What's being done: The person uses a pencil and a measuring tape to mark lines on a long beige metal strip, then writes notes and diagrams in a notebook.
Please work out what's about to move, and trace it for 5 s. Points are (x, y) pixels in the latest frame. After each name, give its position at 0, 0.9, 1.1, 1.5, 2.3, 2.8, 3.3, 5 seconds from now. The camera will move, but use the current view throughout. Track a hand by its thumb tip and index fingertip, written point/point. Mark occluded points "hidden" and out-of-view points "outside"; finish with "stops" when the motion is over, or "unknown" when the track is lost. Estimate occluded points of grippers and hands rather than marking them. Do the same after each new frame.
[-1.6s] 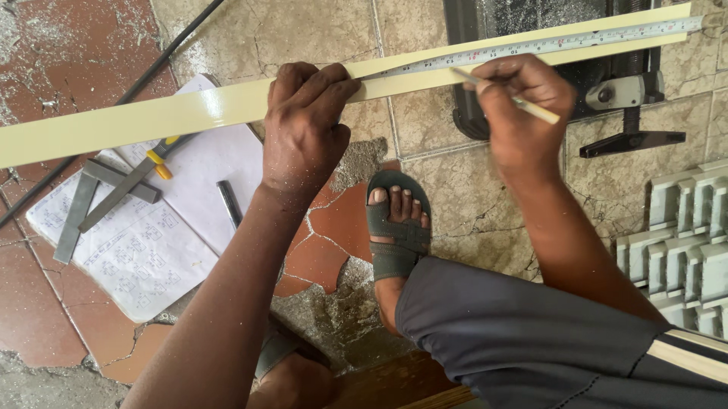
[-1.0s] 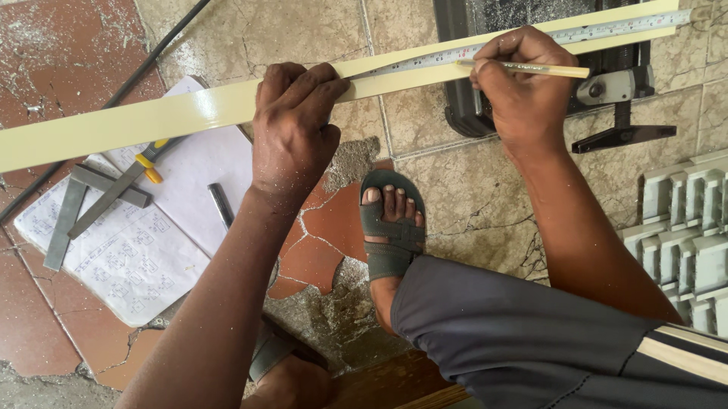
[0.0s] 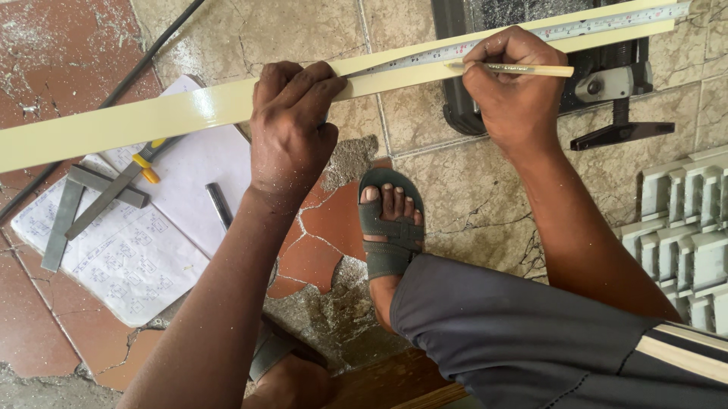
blue tape measure: (311, 106) (295, 107) (283, 103) (275, 84) (272, 113) (275, 118) (275, 119) outside
left hand: (318, 115)/(340, 83) (300, 112)/(320, 77) (289, 106)/(312, 73) (277, 89)/(303, 73) (277, 109)/(299, 82) (277, 124)/(301, 87) (276, 124)/(300, 89) outside

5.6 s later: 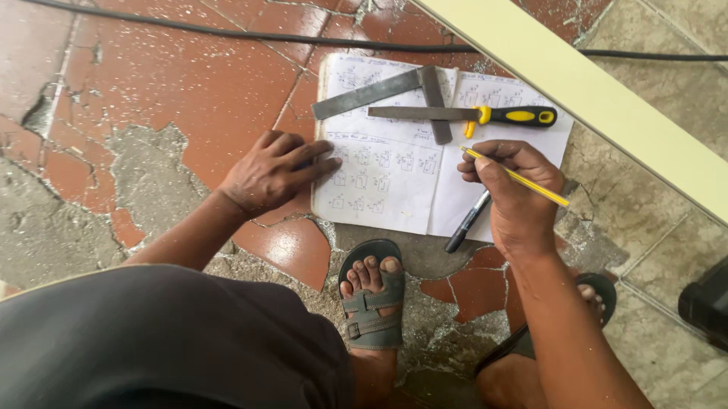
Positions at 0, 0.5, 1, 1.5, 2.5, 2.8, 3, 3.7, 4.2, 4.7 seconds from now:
yellow pencil: (514, 176) (447, 197) (502, 186) (480, 188) (475, 185) (475, 186) (478, 186) (475, 184) (535, 176) outside
left hand: (309, 176)/(339, 160) (308, 183)/(338, 164) (309, 190)/(338, 168) (308, 187)/(337, 168) (307, 191)/(336, 170) (308, 189)/(335, 170) (307, 190)/(336, 170) (308, 186)/(335, 168) (301, 179)/(333, 162) (293, 134)/(323, 88)
right hand: (480, 161)/(478, 150) (422, 183)/(419, 176) (470, 171)/(469, 165) (449, 176)/(448, 175) (444, 176)/(445, 175) (443, 176)/(445, 175) (444, 175)/(445, 174) (443, 173)/(443, 172) (503, 161)/(498, 159) outside

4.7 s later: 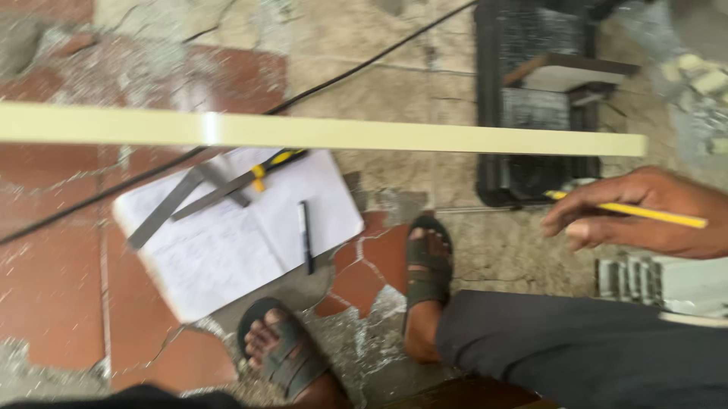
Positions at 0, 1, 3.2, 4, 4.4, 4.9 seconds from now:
yellow pencil: (628, 209) (654, 184) hidden hidden hidden (552, 248)
blue tape measure: hidden (440, 153) (387, 307) (380, 296) (386, 297) (372, 286)
left hand: (105, 310)/(104, 260) (441, 172)/(464, 142) (390, 320)/(402, 285) (381, 307)/(397, 282) (387, 309)/(402, 285) (375, 301)/(393, 273)
right hand: (563, 223)/(544, 218) (607, 169)/(602, 169) unknown

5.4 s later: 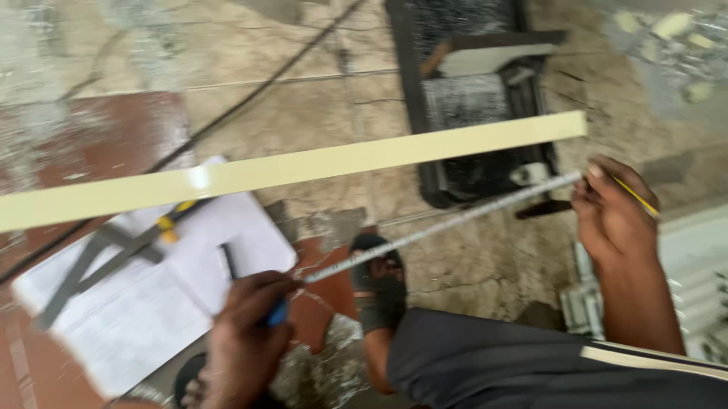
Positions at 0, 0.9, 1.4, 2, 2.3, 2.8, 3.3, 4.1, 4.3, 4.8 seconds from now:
yellow pencil: (631, 193) hidden hidden (572, 157) (575, 183) (481, 183) (424, 192) (418, 192) (475, 182) (489, 181)
blue tape measure: (276, 310) (277, 214) (276, 217) (274, 221) (281, 215) (283, 214) (282, 214) (283, 219) stops
left hand: (283, 323)/(296, 284) (280, 222)/(298, 194) unknown
right hand: (595, 173)/(597, 163) (566, 150)/(573, 143) unknown

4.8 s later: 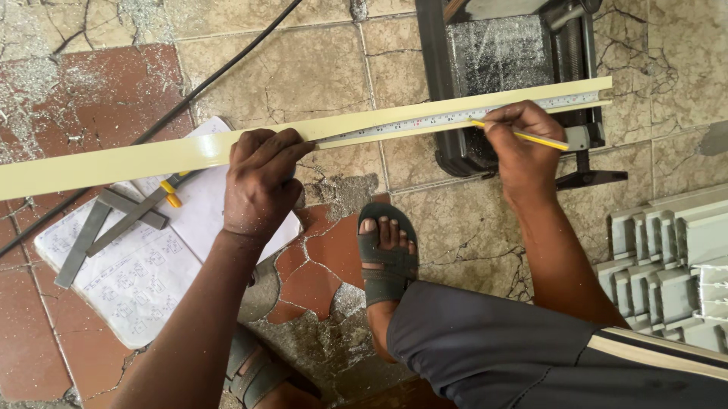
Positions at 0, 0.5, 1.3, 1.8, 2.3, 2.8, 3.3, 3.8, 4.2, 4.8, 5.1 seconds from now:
yellow pencil: (520, 134) (504, 137) (486, 139) (478, 140) (465, 142) (450, 141) (441, 143) (434, 142) (445, 140) (434, 141) (429, 139)
blue tape measure: (284, 170) (285, 173) (286, 171) (287, 170) (287, 169) (285, 168) (286, 170) (288, 167) (298, 168) stops
left hand: (286, 175)/(309, 144) (287, 175)/(309, 143) (289, 173)/(311, 143) (289, 171)/(311, 142) (289, 171)/(312, 142) (289, 171)/(310, 142) (289, 171)/(310, 143) (292, 169)/(312, 140) (302, 170)/(319, 139) (304, 162)/(319, 138) (305, 162)/(319, 139)
right hand: (490, 123)/(490, 119) (474, 127)/(474, 124) (460, 130)/(459, 125) (449, 131)/(449, 127) (435, 134)/(437, 130) (422, 136)/(423, 132) (414, 138)/(416, 133) stops

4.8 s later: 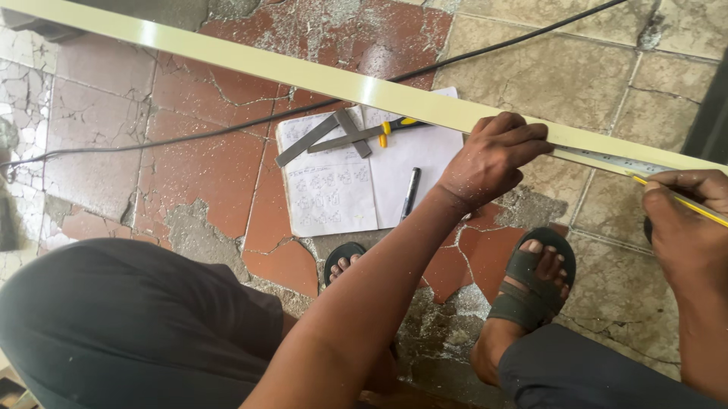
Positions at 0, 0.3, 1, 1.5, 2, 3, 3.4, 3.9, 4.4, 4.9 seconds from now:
right hand: (652, 186)/(661, 181) (650, 186)/(653, 184) (645, 189)/(647, 189) (645, 191)/(652, 185) (643, 190)/(649, 184) (649, 186)/(653, 182) (650, 184)/(655, 181) (657, 184)/(658, 177) (651, 181)/(653, 177) (649, 182)/(651, 177)

